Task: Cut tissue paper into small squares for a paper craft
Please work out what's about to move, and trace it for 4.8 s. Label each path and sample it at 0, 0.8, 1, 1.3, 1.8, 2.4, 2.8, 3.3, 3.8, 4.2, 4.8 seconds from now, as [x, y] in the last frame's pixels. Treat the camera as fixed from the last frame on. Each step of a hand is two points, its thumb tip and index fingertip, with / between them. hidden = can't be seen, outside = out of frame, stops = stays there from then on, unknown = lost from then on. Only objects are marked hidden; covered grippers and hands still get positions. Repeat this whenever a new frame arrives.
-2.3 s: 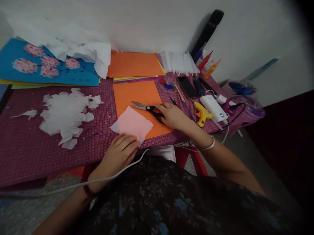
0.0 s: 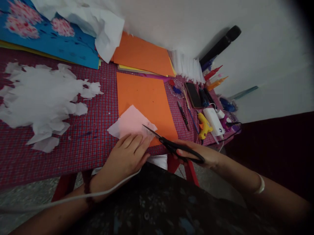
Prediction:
black-handled scissors: [169, 144] [164, 143] [163, 141] [159, 138] [157, 138] [159, 136] [155, 139] [153, 138] [148, 136] [153, 121] [164, 141]
white tissue paper sheet: [132, 125] [132, 126] [131, 126] [130, 127] [129, 126] [126, 118] [111, 123] [121, 126] [120, 127] [117, 126] [94, 120]
left hand: [146, 151]/[149, 139] [145, 150]/[144, 146] [146, 150]/[144, 146] [145, 150]/[144, 145] [142, 149]/[143, 143] [125, 115]/[123, 115] [109, 114]/[112, 110] [125, 118]/[123, 121] [124, 120]/[120, 124] [114, 127]/[114, 124] [72, 111]/[83, 110]
right hand: [175, 151]/[175, 153] [168, 151]/[169, 153] [167, 148]/[169, 151] [161, 146]/[164, 148] [158, 145]/[163, 147] [168, 150]/[161, 146] [172, 154]/[159, 154] [163, 153]/[151, 147] [147, 150]/[142, 139] [161, 130]/[148, 131] [170, 157]/[152, 139]

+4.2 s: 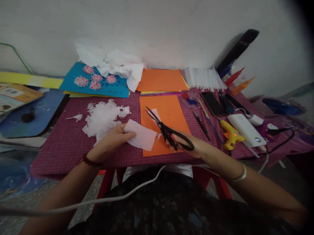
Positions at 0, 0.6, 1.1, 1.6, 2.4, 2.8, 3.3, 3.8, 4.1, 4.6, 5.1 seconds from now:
black-handled scissors: [165, 130] [177, 147] [170, 151] [169, 149] [170, 150] [170, 150] [170, 150] [168, 151] [169, 150] [166, 149] [166, 147]
white tissue paper sheet: [140, 135] [126, 131] [134, 136] [135, 135] [136, 137] [136, 137] [137, 140] [141, 140] [142, 142] [143, 139] [146, 140]
left hand: [138, 136]/[138, 134] [116, 126]/[121, 125] [128, 131]/[130, 129] [133, 136]/[133, 130] [137, 139]/[136, 133] [137, 139]/[137, 133] [138, 142]/[140, 136] [147, 145]/[147, 143] [145, 147]/[146, 142] [142, 141]/[142, 139] [146, 142]/[144, 141]
right hand: [171, 136]/[163, 139] [181, 160]/[168, 146] [171, 164]/[159, 150] [171, 162]/[160, 146] [172, 164]/[162, 148] [173, 163]/[164, 150] [172, 165]/[162, 147] [169, 165]/[160, 148] [171, 163]/[163, 149] [169, 163]/[161, 146] [167, 160]/[160, 148]

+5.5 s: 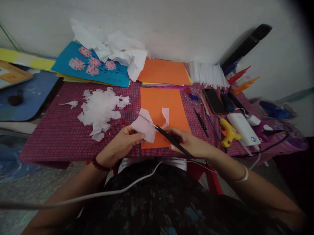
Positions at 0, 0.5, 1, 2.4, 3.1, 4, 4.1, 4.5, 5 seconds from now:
black-handled scissors: [165, 134] [171, 127] [165, 139] [165, 142] stops
white tissue paper sheet: [145, 126] [123, 119] [119, 119] [124, 123] [124, 121] [125, 123] [124, 124] [127, 124] [129, 124]
left hand: [147, 135]/[145, 131] [114, 121]/[112, 107] [108, 122]/[105, 106] [123, 126]/[115, 122] [122, 124]/[117, 124] [124, 125]/[120, 121] [124, 125]/[119, 122] [127, 127]/[121, 125] [131, 127]/[129, 124]
right hand: [166, 148]/[159, 134] [176, 139]/[163, 132] [172, 151]/[159, 139] [169, 157]/[157, 140] [169, 157]/[157, 141] [166, 157]/[157, 142] stops

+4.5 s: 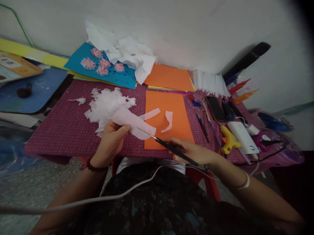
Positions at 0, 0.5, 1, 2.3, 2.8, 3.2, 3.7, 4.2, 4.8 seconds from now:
black-handled scissors: [167, 145] [166, 144] [165, 145] [164, 144] [162, 142] [165, 125] [156, 114] [136, 111] [147, 99]
white tissue paper sheet: [134, 123] [135, 124] [136, 127] [144, 127] [143, 130] [133, 118] [112, 97] [111, 101] [105, 97]
short white tissue strip: hidden hidden hidden hidden hidden hidden [142, 101] [125, 111] [139, 95]
left hand: [134, 126]/[128, 124] [137, 127]/[135, 123] [144, 132]/[138, 120] [144, 131]/[142, 132] [146, 133]/[145, 132] [136, 119]/[133, 118] [118, 99]/[114, 91] [112, 105]/[113, 95] [108, 101]/[106, 90]
right hand: [170, 160]/[160, 145] [169, 159]/[160, 145] [166, 159]/[158, 145] [165, 159]/[156, 142] [163, 153]/[159, 145] [172, 132]/[161, 135] [166, 112]/[156, 123] [140, 116]/[136, 123] [151, 98]/[147, 111]

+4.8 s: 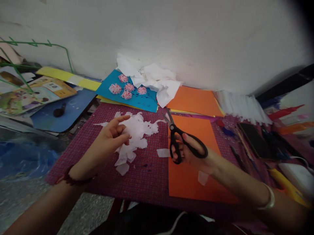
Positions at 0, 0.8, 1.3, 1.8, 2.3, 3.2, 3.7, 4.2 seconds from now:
black-handled scissors: [176, 133] [159, 161] [155, 153] [157, 150] [152, 154] [153, 153] [148, 152] [150, 151]
white tissue paper sheet: [130, 128] [130, 142] [130, 139] [121, 134] [124, 130] [122, 130] [124, 132] [128, 131]
left hand: [133, 134]/[131, 118] [134, 146]/[134, 124] [131, 143]/[133, 122] [120, 135]/[118, 125] [124, 134]/[122, 119] [122, 135]/[118, 122] [127, 132]/[123, 121] [130, 136]/[132, 122]
right hand: [183, 135]/[174, 145] [160, 179]/[152, 163] [158, 168]/[159, 165] [161, 157]/[157, 160] [160, 164]/[154, 169] [158, 162]/[156, 167] [148, 163]/[150, 165] [161, 155]/[149, 168]

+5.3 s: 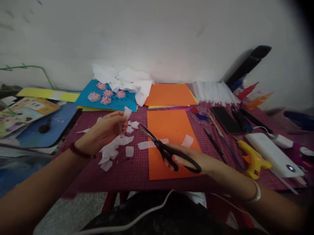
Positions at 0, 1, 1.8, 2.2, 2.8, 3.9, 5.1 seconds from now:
black-handled scissors: [165, 149] [132, 146] [130, 148] [132, 147] [131, 147] [156, 140] [195, 163]
long white tissue strip: [151, 144] [151, 144] [151, 144] [151, 144] [151, 144] [151, 144] [158, 142]
short white tissue strip: [126, 117] [101, 143] [100, 143] [101, 141] [107, 133] hidden hidden
left hand: [128, 121]/[124, 120] [106, 142]/[104, 142] [107, 138]/[104, 141] [107, 138]/[105, 140] [110, 134]/[106, 134] [105, 129]/[103, 126] [160, 140]/[152, 140]
right hand: [171, 159]/[158, 153] [128, 154]/[132, 150] [127, 158]/[132, 157] [129, 155]/[134, 153] [128, 157]/[138, 158] [169, 147]/[158, 154] [200, 176]/[188, 163]

